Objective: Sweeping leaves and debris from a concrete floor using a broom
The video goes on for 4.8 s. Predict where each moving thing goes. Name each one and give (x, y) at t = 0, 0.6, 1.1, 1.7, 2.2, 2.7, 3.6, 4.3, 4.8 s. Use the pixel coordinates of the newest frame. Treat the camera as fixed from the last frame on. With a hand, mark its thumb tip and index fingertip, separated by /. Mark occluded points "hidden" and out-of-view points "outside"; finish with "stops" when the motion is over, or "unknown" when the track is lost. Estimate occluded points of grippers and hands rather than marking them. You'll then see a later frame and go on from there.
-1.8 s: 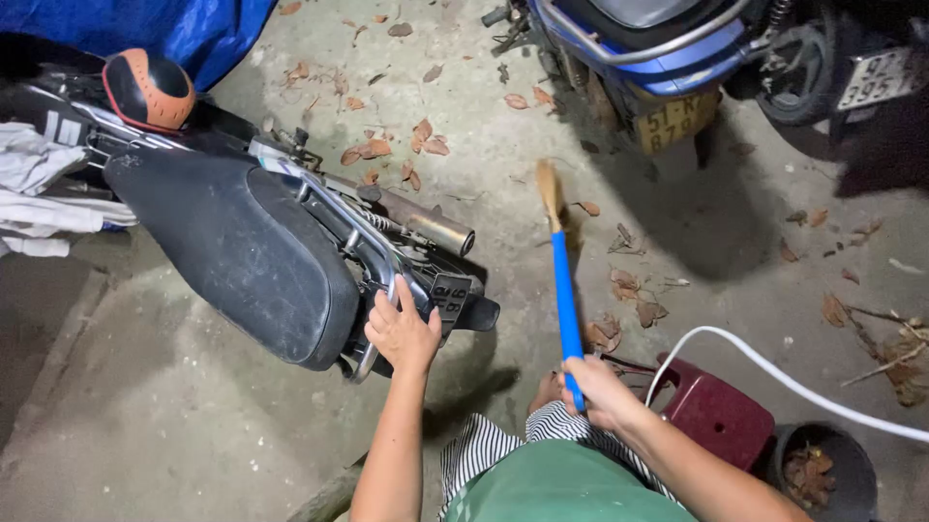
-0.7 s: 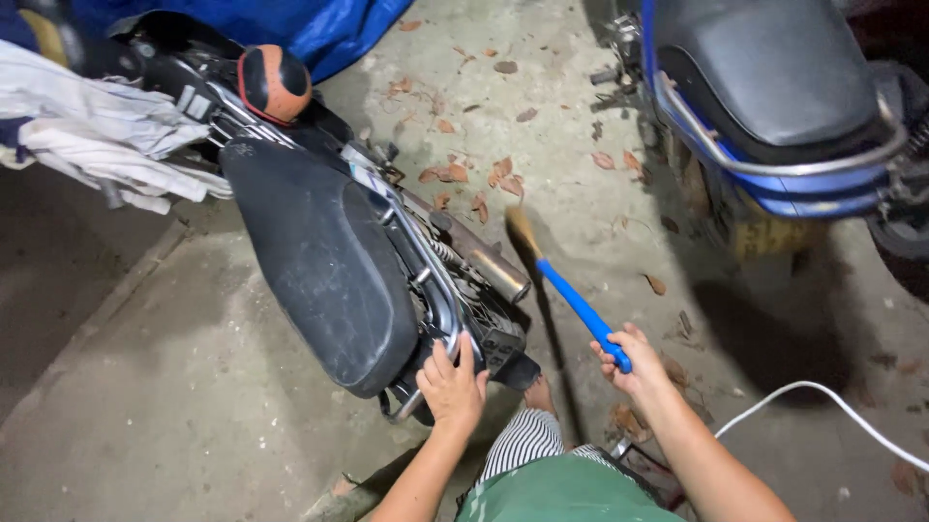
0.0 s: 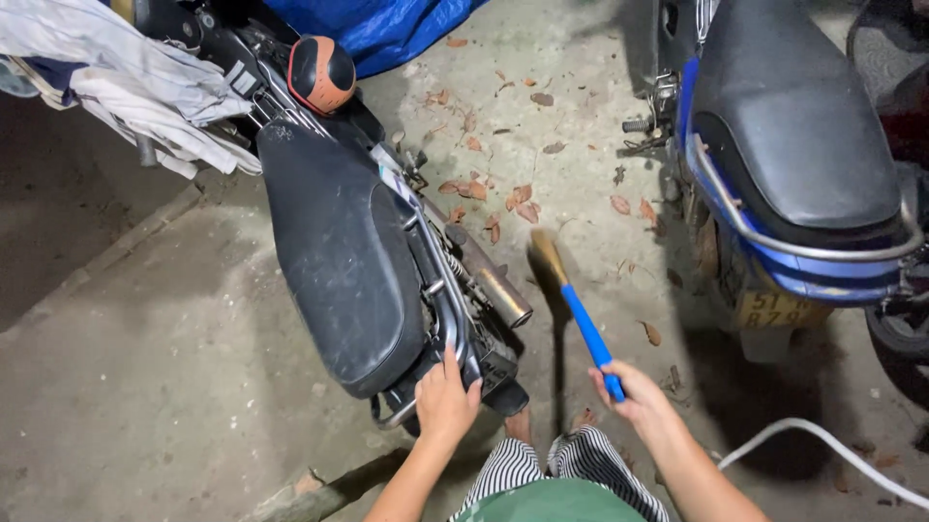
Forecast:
straw broom with blue handle: (575, 307) (633, 234) (605, 98) outside outside outside outside outside outside
pile of dry brown leaves: (479, 177) (479, 177) (479, 177) (479, 177) (479, 177) (479, 177) outside (523, 2) outside
left hand: (478, 383)/(447, 346) (477, 303)/(436, 280) unknown
right hand: (601, 368)/(599, 364) (694, 305)/(693, 307) (653, 165)/(649, 165) (638, 27)/(637, 27) outside (623, 16)/(623, 18) outside (584, 26)/(586, 31) (644, 26)/(630, 24)

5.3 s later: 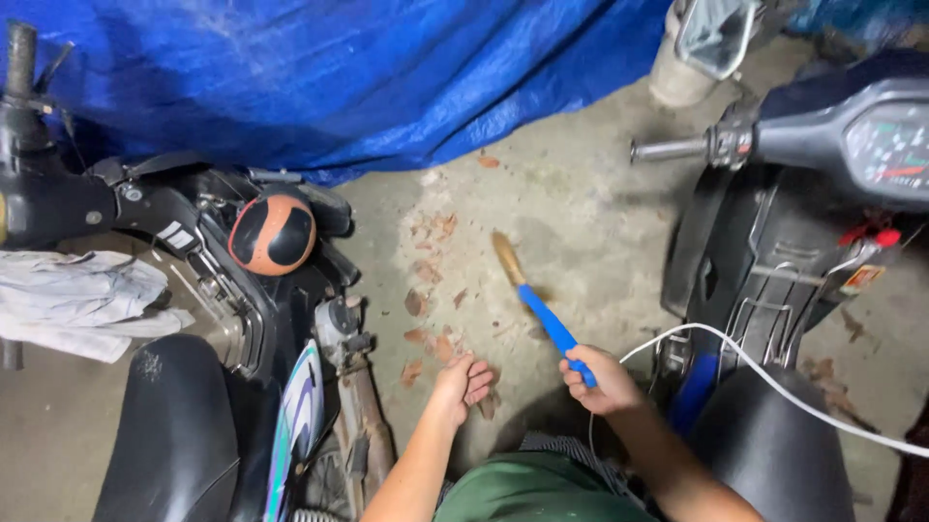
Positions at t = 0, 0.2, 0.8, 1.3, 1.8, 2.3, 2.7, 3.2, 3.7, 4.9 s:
straw broom with blue handle: (537, 307) (524, 265) (505, 204) (498, 115) (561, 52) (599, 62) (654, 5) (630, 118) (606, 64) (527, 105)
left hand: (472, 352)/(469, 357) (478, 331)/(476, 334) (479, 227)/(486, 244) (465, 171)/(472, 192) (501, 81)/(502, 108) (573, 76)/(568, 89) (631, 50)/(619, 56) (605, 87)/(582, 104) (586, 95)/(563, 114) (522, 92)/(520, 101)
right hand: (560, 355)/(563, 359) (565, 324)/(568, 324) (512, 239)/(517, 241) (518, 151)/(518, 157) (548, 75)/(544, 78) (581, 66)/(570, 69) (596, 35)/(594, 32) (570, 116)/(572, 109) (544, 46)/(539, 40) (476, 101)/(476, 105)

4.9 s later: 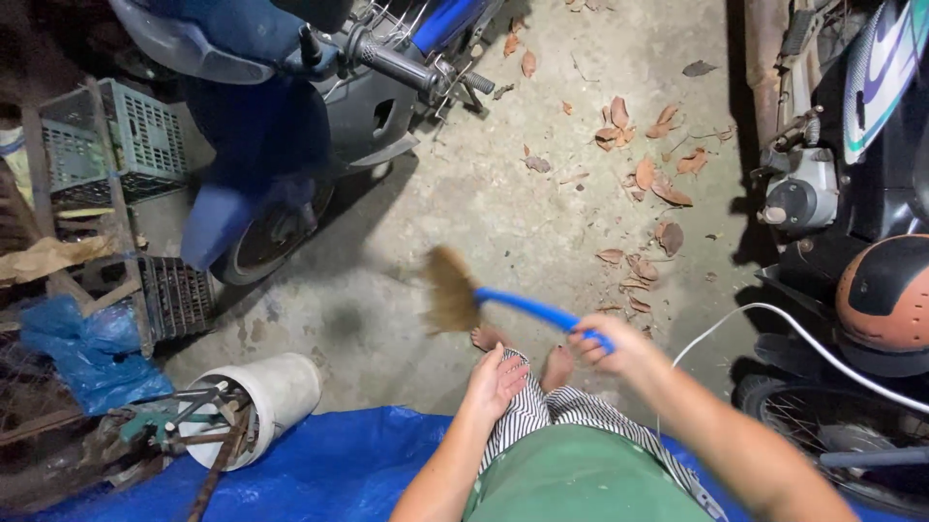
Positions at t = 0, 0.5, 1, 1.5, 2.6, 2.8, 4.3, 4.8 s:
straw broom with blue handle: (508, 300) (556, 254) (537, 277) (516, 220) (457, 229) (465, 235) (569, 346) (493, 236)
pile of dry brown leaves: (649, 210) (657, 207) (642, 208) (642, 208) (642, 208) (642, 208) (642, 208) (602, 124)
left hand: (501, 342)/(501, 347) (511, 346)/(511, 353) (488, 356)/(496, 360) (473, 277)/(480, 284) (440, 271)/(441, 294) (449, 284)/(448, 302) (444, 295)/(448, 304) (433, 285)/(431, 291)
right hand: (576, 333)/(575, 333) (579, 375)/(576, 359) (603, 314)/(606, 323) (549, 329)/(549, 321) (450, 323)/(451, 320) (422, 330)/(435, 324) (493, 369)/(490, 374) (437, 325)/(433, 332)

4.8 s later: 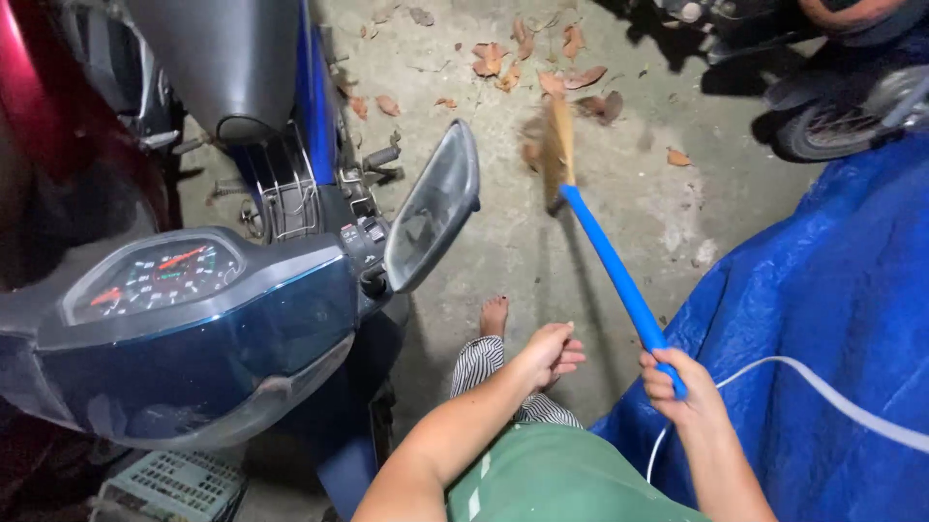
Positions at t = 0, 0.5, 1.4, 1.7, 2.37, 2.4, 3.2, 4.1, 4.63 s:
straw broom with blue handle: (598, 241) (586, 295) (524, 284) (489, 278) (495, 246) (500, 245) (513, 260) (492, 269) (448, 271)
left hand: (573, 324)/(569, 329) (553, 326)/(552, 337) (565, 326)/(565, 332) (535, 335)/(537, 336) (499, 337)/(513, 348) (499, 336)/(512, 348) (488, 321)/(495, 333) (486, 322)/(497, 325) (498, 326)/(510, 333)
right hand: (653, 347)/(652, 356) (584, 356)/(587, 363) (556, 382)/(557, 382) (548, 398)/(542, 405) (530, 317)/(534, 318) (527, 320)/(531, 319) (565, 316)/(565, 319) (541, 322)/(545, 331) (523, 341)/(523, 348)

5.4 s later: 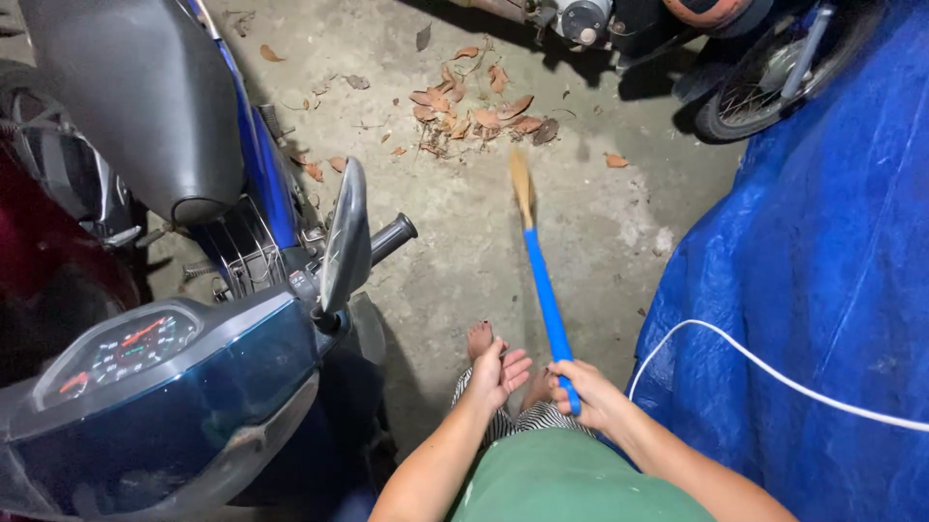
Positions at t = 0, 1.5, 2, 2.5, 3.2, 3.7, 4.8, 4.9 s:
straw broom with blue handle: (537, 265) (530, 226) (503, 268) (554, 290) (488, 263) (481, 313) (449, 261) (444, 279)
left hand: (499, 339)/(510, 346) (513, 338)/(515, 342) (514, 331)/(518, 337) (590, 330)/(591, 344) (572, 313)/(567, 317) (531, 342)/(527, 346) (504, 304)/(504, 310) (503, 323)/(504, 327)
right hand: (547, 368)/(551, 370) (579, 313)/(580, 315) (540, 340)/(543, 339) (579, 379)/(576, 384) (603, 372)/(590, 359) (530, 392)/(534, 389) (506, 377)/(502, 369) (516, 402)/(507, 391)

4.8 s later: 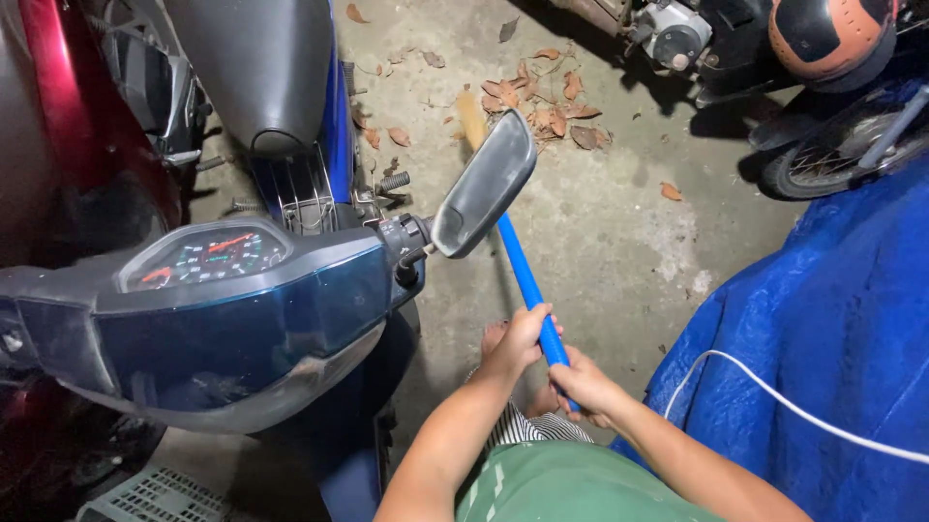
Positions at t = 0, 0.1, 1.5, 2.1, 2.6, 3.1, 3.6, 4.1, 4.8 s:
straw broom with blue handle: (514, 251) (508, 267) (589, 270) (754, 259) (664, 156) (755, 163) (688, 109) (672, 106) (621, 114)
pile of dry brown leaves: (539, 110) (539, 110) (539, 110) (539, 110) (631, 32) (605, 37) (605, 37) (605, 37) (598, 30)
left hand: (553, 306)/(551, 313) (552, 324)/(551, 328) (600, 336)/(593, 343) (598, 297)/(590, 301) (619, 242)/(615, 249) (645, 225)/(640, 232) (629, 218)/(629, 224) (641, 225)/(642, 232) (623, 184)/(632, 202)
right hand: (556, 376)/(551, 368) (563, 402)/(554, 390) (594, 372)/(588, 369) (694, 271)/(696, 282) (662, 238)/(658, 243) (689, 203)/(688, 208) (714, 200)/(714, 203) (683, 175)/(679, 180) (637, 186)/(641, 195)

